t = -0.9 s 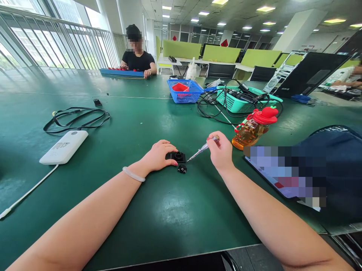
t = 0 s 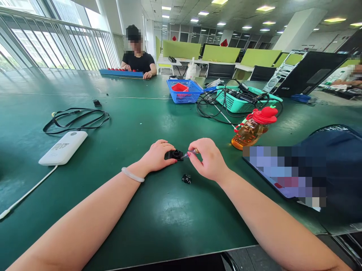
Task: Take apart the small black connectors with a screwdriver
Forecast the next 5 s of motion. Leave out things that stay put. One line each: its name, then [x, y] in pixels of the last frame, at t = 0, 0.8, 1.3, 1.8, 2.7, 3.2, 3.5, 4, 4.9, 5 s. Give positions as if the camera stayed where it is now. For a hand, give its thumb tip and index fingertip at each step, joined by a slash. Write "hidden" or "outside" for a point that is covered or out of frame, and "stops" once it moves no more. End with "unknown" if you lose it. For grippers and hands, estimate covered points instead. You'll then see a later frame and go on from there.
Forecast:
clear-handled screwdriver: [190, 154] [194, 146] [199, 143] [190, 149] [195, 143] [188, 149] [187, 151] [187, 153] hidden hidden
right hand: [190, 152]/[189, 153] [193, 141]/[197, 137] [204, 136]/[205, 133] [193, 149]/[186, 142] [199, 140]/[199, 132] [190, 151]/[185, 142] [189, 153]/[180, 147] [193, 153]/[185, 146] [186, 160]/[172, 160] [185, 160]/[172, 159]

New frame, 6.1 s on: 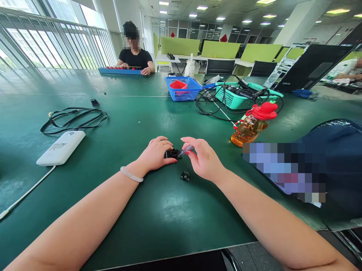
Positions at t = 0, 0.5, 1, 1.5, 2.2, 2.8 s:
clear-handled screwdriver: [186, 150] [186, 150] [183, 154] [191, 149] [205, 137] [193, 144]
black connector housing: [173, 154] [173, 154] [172, 153] [173, 153] [173, 143] [167, 144]
left hand: [177, 161]/[173, 153] [177, 161]/[174, 153] [177, 159]/[175, 150] [177, 160]/[173, 152] [173, 147]/[171, 141] [168, 148]/[167, 140]
right hand: [190, 150]/[180, 140] [188, 151]/[177, 142] [187, 155]/[174, 152] [191, 149]/[188, 140] [205, 139]/[214, 124] [194, 142]/[193, 128]

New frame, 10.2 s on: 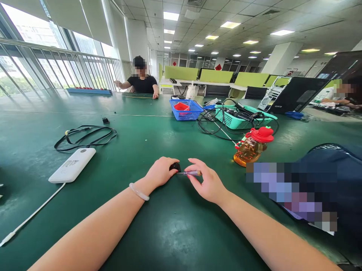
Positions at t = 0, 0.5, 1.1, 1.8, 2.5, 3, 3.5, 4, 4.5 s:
clear-handled screwdriver: [189, 173] [189, 175] [181, 173] [182, 174] [186, 175] [189, 171] [189, 175] [189, 174] [192, 171]
right hand: [191, 174]/[188, 161] [191, 177]/[182, 173] [187, 183]/[181, 186] [184, 183]/[182, 183] [186, 179]/[184, 181] [188, 173]/[187, 175] [187, 177]/[187, 178] [187, 176]/[186, 178] [190, 172]/[189, 173]

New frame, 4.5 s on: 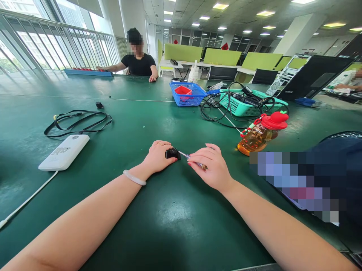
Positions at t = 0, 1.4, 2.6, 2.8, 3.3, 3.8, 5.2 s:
clear-handled screwdriver: [192, 160] [198, 151] [202, 155] [201, 155] [196, 159] [200, 150] [200, 157]
black connector housing: [173, 154] [176, 161] stops
left hand: [176, 159]/[174, 151] [180, 166]/[181, 158] stops
right hand: [190, 161]/[189, 162] [201, 145]/[203, 139] [204, 151]/[209, 136] [201, 155]/[204, 139] [198, 159]/[196, 143] [203, 150]/[201, 142] [198, 159]/[196, 155]

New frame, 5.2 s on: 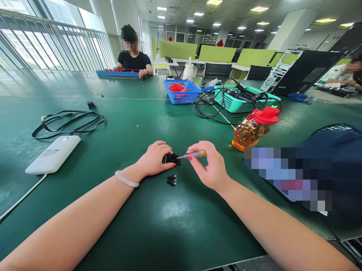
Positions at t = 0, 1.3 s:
clear-handled screwdriver: [192, 155] [198, 151]
left hand: [174, 165]/[172, 157] [166, 151]/[162, 148]
right hand: [190, 157]/[188, 153] [197, 150]/[197, 142]

